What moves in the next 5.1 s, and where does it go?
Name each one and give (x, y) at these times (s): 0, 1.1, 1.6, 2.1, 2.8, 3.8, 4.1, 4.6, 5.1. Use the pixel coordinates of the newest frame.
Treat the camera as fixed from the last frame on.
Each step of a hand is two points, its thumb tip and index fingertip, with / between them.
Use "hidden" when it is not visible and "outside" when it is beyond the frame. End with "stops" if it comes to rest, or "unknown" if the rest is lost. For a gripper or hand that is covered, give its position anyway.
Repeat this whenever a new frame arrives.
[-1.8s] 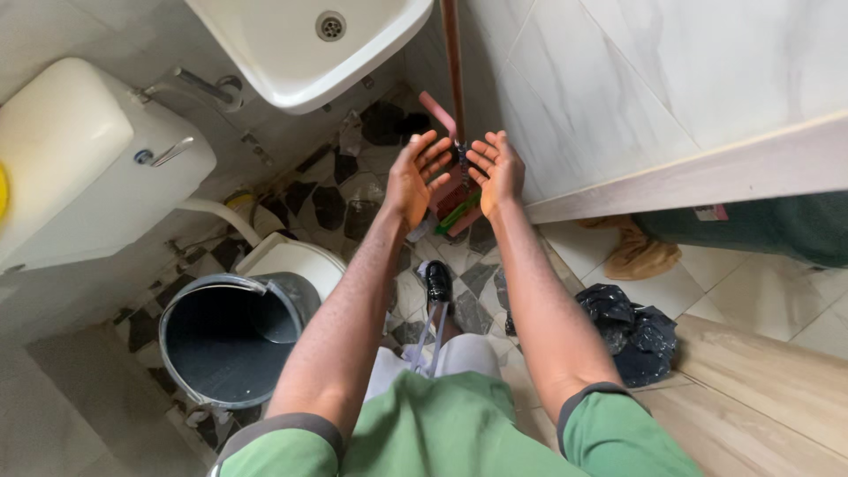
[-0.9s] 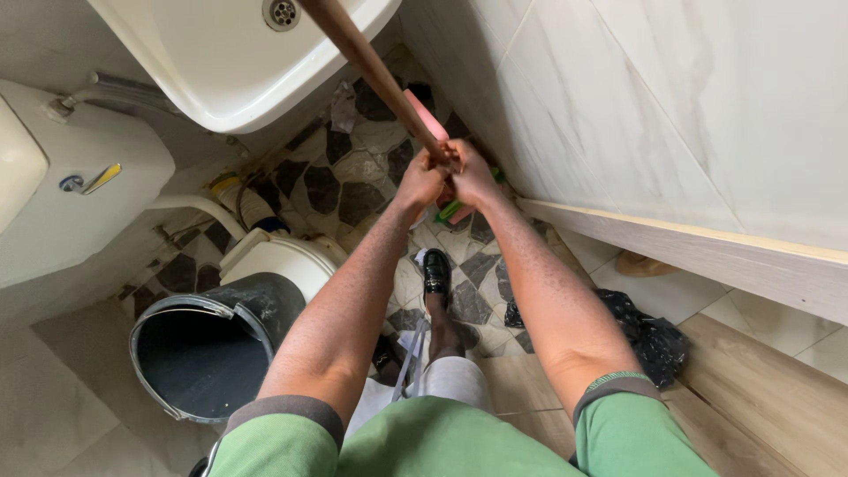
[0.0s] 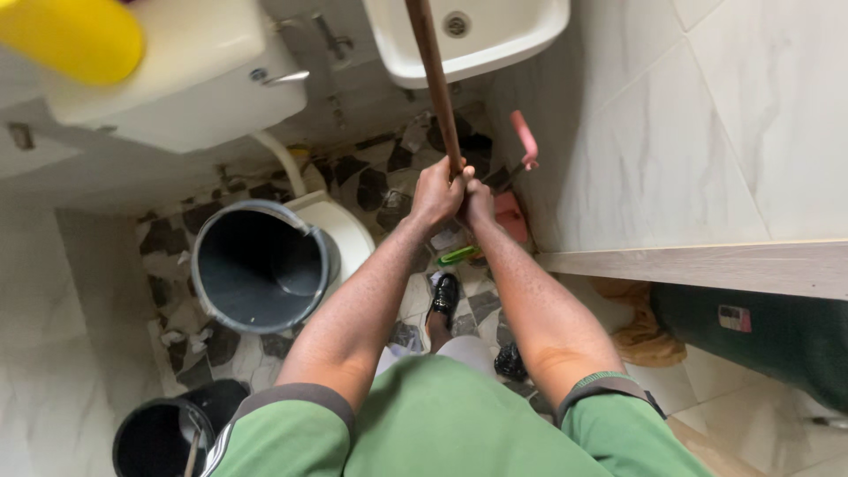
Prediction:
green broom with wooden handle: (456, 166) (260, 326) (183, 371) (126, 426) (29, 441) outside outside outside outside
left hand: (470, 169)/(460, 161) (257, 328)/(256, 319) (184, 365)/(183, 363) (123, 416)/(123, 411) (15, 442)/(14, 436) outside outside outside outside
right hand: (458, 185)/(455, 193) (281, 333)/(297, 319) (211, 383)/(222, 366) (154, 430)/(154, 408) (77, 432)/(80, 406) (26, 345)/(47, 331) (50, 328)/(46, 313) (7, 369)/(21, 356) outside

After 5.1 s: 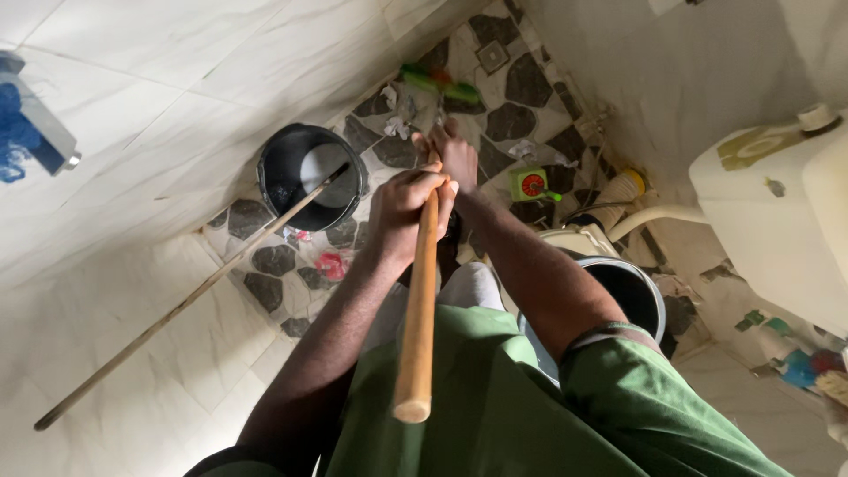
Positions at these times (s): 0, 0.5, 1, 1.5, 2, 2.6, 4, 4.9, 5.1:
green broom with wooden handle: (433, 159) (405, 200) (455, 201) (535, 201) (510, 201) (463, 211) (513, 243) (447, 238) (415, 236)
crumpled white paper: (396, 127) (379, 156) (393, 182) stops
green container with red lid: (530, 184) (530, 184) (530, 184) (530, 184) (530, 184) (530, 184) (606, 194) (578, 181) (578, 181)
left hand: (453, 184)/(441, 187) (420, 221)/(408, 226) (478, 242)/(470, 238) (539, 239)/(536, 228) (524, 236)/(519, 231) (505, 230)/(494, 227) (515, 283)/(509, 275) (470, 293)/(458, 289) (436, 293)/(426, 288)
right hand: (416, 141)/(432, 143) (396, 194)/(402, 189) (451, 181)/(454, 175) (530, 175)/(541, 177) (499, 170)/(513, 172) (448, 194)/(450, 188) (505, 217)/(510, 221) (433, 213)/(438, 207) (399, 226)/(405, 209)

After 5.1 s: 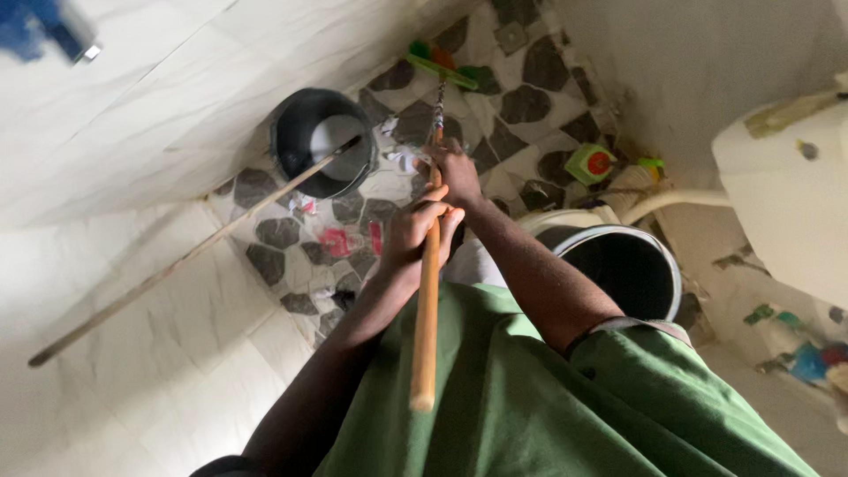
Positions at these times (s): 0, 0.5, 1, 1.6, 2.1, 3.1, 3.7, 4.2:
green broom with wooden handle: (437, 166) (380, 253) (351, 269) (369, 300) (419, 296) (424, 334) (373, 378) (368, 384)
crumpled white paper: (401, 159) (401, 159) (401, 159) (327, 266) (352, 307) (352, 307) (310, 326) (298, 327)
left hand: (461, 210)/(449, 207) (393, 295)/(376, 306) (359, 325)/(354, 323) (376, 347)/(373, 347) (430, 377)/(424, 368) (445, 425)/(432, 426) (376, 468)/(366, 467) (380, 472)/(368, 474)
right hand: (417, 165)/(425, 149) (380, 240)/(386, 234) (356, 240)/(363, 239) (372, 276)/(376, 267) (411, 259)/(419, 250) (415, 294)/(426, 288) (377, 341)/(380, 320) (372, 349)/(383, 334)

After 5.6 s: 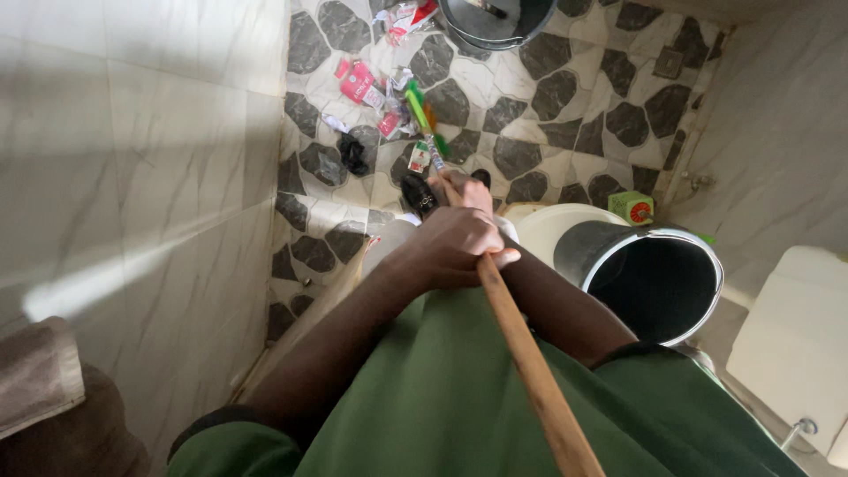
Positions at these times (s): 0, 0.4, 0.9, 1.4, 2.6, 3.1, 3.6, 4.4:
green broom with wooden handle: (453, 196) (460, 190) (415, 155) (426, 30) (434, 131) (428, 218) (446, 186) (435, 271)
large pink wrapper: (356, 81) (356, 81) (356, 81) (356, 81) (356, 81) (324, 181) (325, 189) (334, 216)
red and white wrapper: (409, 17) (409, 17) (409, 17) (409, 17) (409, 17) (409, 17) (409, 17) (393, 210)
narrow pink wrapper: (390, 123) (390, 123) (390, 123) (390, 123) (390, 123) (359, 207) (359, 220) (360, 242)
crumpled white paper: (399, 83) (355, 232) stops
left hand: (513, 261)/(482, 258) (511, 250)/(475, 258) (479, 203)/(442, 219) (481, 20)/(461, 34) (483, 148)/(475, 161) (469, 231)/(470, 246) (484, 211)/(477, 217) (472, 304)/(472, 322)
right hand: (471, 206)/(450, 181) (441, 177)/(449, 171) (403, 149)/(412, 140) (406, 40)/(408, 24) (421, 125)/(420, 111) (418, 210)/(426, 198) (430, 172)/(425, 153) (432, 255)/(440, 238)

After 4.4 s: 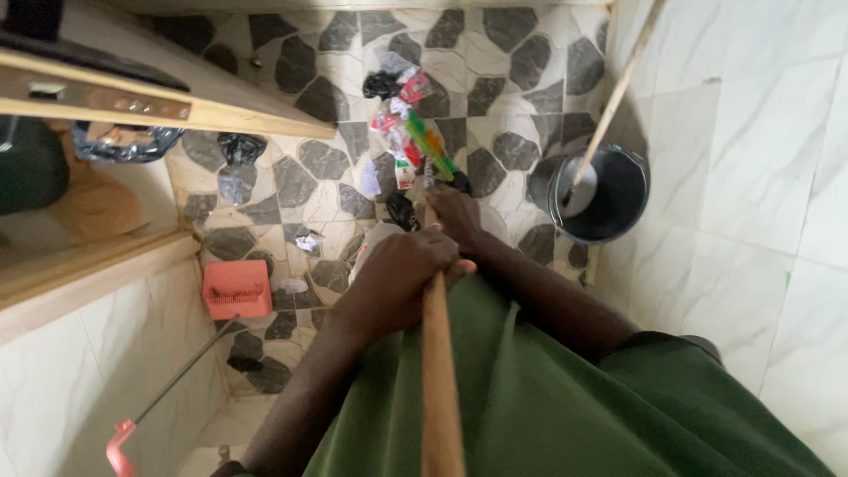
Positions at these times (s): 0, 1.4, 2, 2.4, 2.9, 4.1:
green broom with wooden handle: (431, 215) (493, 120) (456, 126) (449, 142) (422, 113) (518, 114)
large pink wrapper: (413, 89) (381, 97) stops
left hand: (470, 265)/(438, 270) (565, 131)/(541, 152) (504, 130)/(493, 146) (506, 149)/(489, 157) (457, 121)/(452, 118) (566, 133)/(553, 129)
right hand: (416, 205)/(432, 208) (467, 120)/(470, 108) (435, 127)/(438, 119) (428, 149)/(432, 136) (401, 105)/(399, 88) (495, 103)/(497, 89)

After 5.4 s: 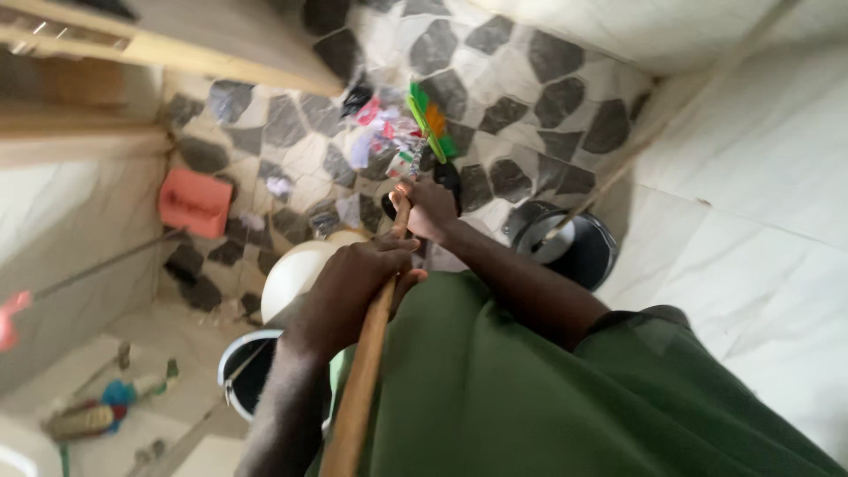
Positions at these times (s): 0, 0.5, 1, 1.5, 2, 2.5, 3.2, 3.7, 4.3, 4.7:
green broom with wooden handle: (401, 215) (375, 264) (302, 310) (280, 330) (289, 311) (251, 353) (291, 353) (272, 354) (270, 349) (236, 364)
large pink wrapper: (368, 111) (368, 111) (243, 191) (166, 298) (166, 298) (166, 298) (166, 298) (166, 298) (166, 298) (132, 299)
red and white wrapper: (409, 136) (409, 136) (275, 219) (280, 250) (280, 250) (280, 250) (280, 250) (280, 250) (230, 253) (165, 253)
small white and green box: (401, 162) (401, 162) (401, 162) (401, 162) (401, 162) (401, 162) (401, 162) (401, 162) (342, 205) (173, 329)
crumpled white paper: (375, 116) (375, 116) (297, 180) (174, 300) (174, 300) (174, 300) (174, 300) (174, 300) (174, 300) (150, 304)
left hand: (423, 276)/(408, 273) (368, 341)/(365, 326) (275, 399)/(278, 386) (241, 433)/(247, 414) (250, 399)/(249, 388) (207, 451)/(208, 440) (249, 446)/(254, 425) (254, 435)/(257, 415) (256, 420)/(259, 403) (234, 438)/(238, 407)
right hand: (393, 197)/(398, 190) (384, 232)/(388, 220) (322, 276)/(328, 269) (307, 288)/(312, 280) (316, 271)/(315, 261) (281, 300)/(288, 297) (317, 311)/(326, 306) (281, 326)/(284, 313) (278, 317)/(290, 308) (243, 339)/(251, 320)

